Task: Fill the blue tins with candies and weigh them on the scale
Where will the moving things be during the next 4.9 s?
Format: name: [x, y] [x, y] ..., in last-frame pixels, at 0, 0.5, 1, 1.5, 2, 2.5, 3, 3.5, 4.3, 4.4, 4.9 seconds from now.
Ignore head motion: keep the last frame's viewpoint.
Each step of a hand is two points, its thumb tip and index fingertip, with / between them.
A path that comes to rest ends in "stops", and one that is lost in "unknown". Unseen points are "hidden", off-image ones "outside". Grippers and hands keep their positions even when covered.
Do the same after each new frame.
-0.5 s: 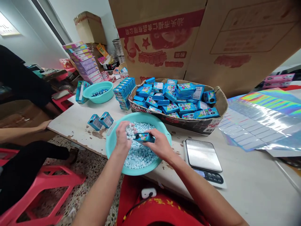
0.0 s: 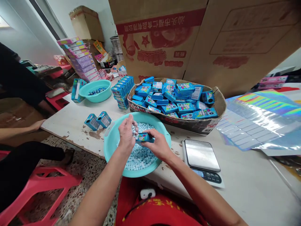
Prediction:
blue candy tin: [143, 137] [147, 136] [184, 140] [203, 147] stops
blue candy tin: hidden hidden hidden hidden [203, 102] [184, 108] [148, 131] [141, 137] [141, 139] [141, 136] [147, 136]
left hand: [131, 113]/[132, 122] [127, 112]/[126, 120] [139, 141]/[135, 132] [153, 156]/[152, 147] [138, 153]/[141, 150] [128, 130]/[129, 131] [130, 133]/[129, 133] [127, 119]/[125, 122] [129, 115]/[129, 121] [130, 115]/[130, 121] [129, 118]/[129, 124]
right hand: [142, 143]/[142, 134] [149, 141]/[149, 131] [193, 143]/[196, 133] [217, 112]/[223, 101] [206, 108]/[207, 103] [190, 107]/[189, 101] [146, 130]/[151, 122] [136, 144]/[139, 135] [136, 141]/[140, 133] [137, 140]/[141, 132] [144, 140]/[147, 132]

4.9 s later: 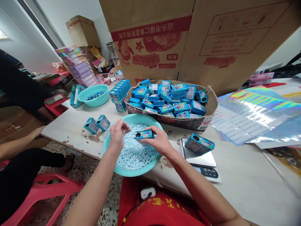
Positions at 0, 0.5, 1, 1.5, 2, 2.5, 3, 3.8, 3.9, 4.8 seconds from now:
blue candy tin: [144, 136] [145, 132] [141, 137] [141, 135] [140, 134] [142, 134] [159, 138] [253, 180] [252, 180] [171, 131]
left hand: [126, 120]/[126, 125] [145, 159]/[143, 153] [127, 122]/[125, 124] [127, 117]/[127, 122] [129, 114]/[129, 118] [134, 118]/[133, 123] [142, 133]/[139, 135] [151, 133]/[148, 136] [155, 136]/[151, 139] [175, 133]/[172, 125]
right hand: [141, 140]/[144, 132] [143, 134]/[147, 127] [138, 142]/[140, 134] [136, 141]/[139, 133] [135, 138]/[139, 130] [138, 138]/[140, 132] [165, 139]/[168, 129] [271, 176]/[282, 174] [271, 177]/[280, 175] [204, 143]/[211, 138]

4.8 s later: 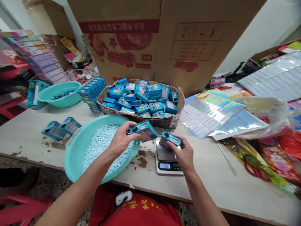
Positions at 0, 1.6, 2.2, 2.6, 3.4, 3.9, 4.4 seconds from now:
blue candy tin: [170, 141] [113, 134] [79, 138] [59, 141] stops
blue candy tin: [143, 131] [170, 141] [170, 141] [162, 132] [108, 133] [10, 143] [38, 140]
left hand: [140, 134]/[138, 126] [91, 140]/[90, 127] unknown
right hand: [169, 141]/[176, 135] [108, 142]/[116, 123] [188, 142]/[192, 137] [159, 136]/[162, 130] [105, 138]/[108, 127] [139, 102]/[142, 96] [134, 104]/[137, 92]

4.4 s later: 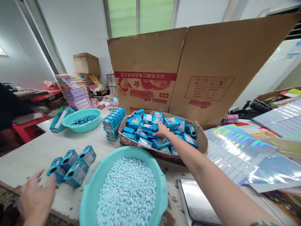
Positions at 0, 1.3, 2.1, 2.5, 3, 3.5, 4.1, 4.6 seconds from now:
blue candy tin: [156, 128] [136, 161] [136, 184] [137, 184] [142, 179] [141, 178] [136, 179] [146, 177]
right hand: [155, 134]/[157, 122] [141, 165]/[147, 150] [135, 192]/[137, 174] [133, 191]/[136, 177] [137, 186]/[140, 174] [135, 187]/[138, 175] [133, 188]/[135, 175] [145, 183]/[147, 169]

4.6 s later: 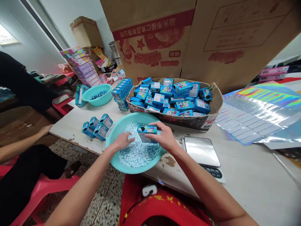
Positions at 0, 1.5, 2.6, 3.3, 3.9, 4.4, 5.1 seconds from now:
blue candy tin: [147, 133] [140, 137] [143, 137] [148, 134] [150, 133] [139, 138] [150, 136]
left hand: [137, 138]/[133, 136] [129, 119]/[127, 124] [133, 117]/[134, 119] [129, 126]/[129, 119] [148, 153]/[149, 152] [124, 123]/[122, 128] [138, 145]/[135, 140]
right hand: [145, 137]/[148, 128] [137, 142]/[139, 133] [139, 143]/[141, 134] [146, 136]/[149, 127] [149, 137]/[151, 127] [136, 144]/[138, 134] [148, 140]/[150, 129]

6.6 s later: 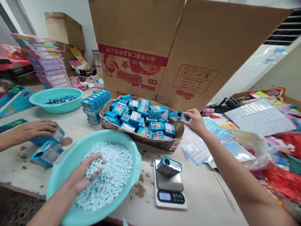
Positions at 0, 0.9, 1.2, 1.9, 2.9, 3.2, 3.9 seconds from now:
blue candy tin: [179, 117] [108, 165] [110, 162] [111, 159] [120, 155] [114, 160] [107, 164]
right hand: [181, 119]/[182, 113] [100, 175]/[105, 161] [101, 171]/[106, 158] [103, 169]/[109, 155] [116, 156]/[122, 145] [108, 166]/[114, 155] [101, 171]/[105, 159]

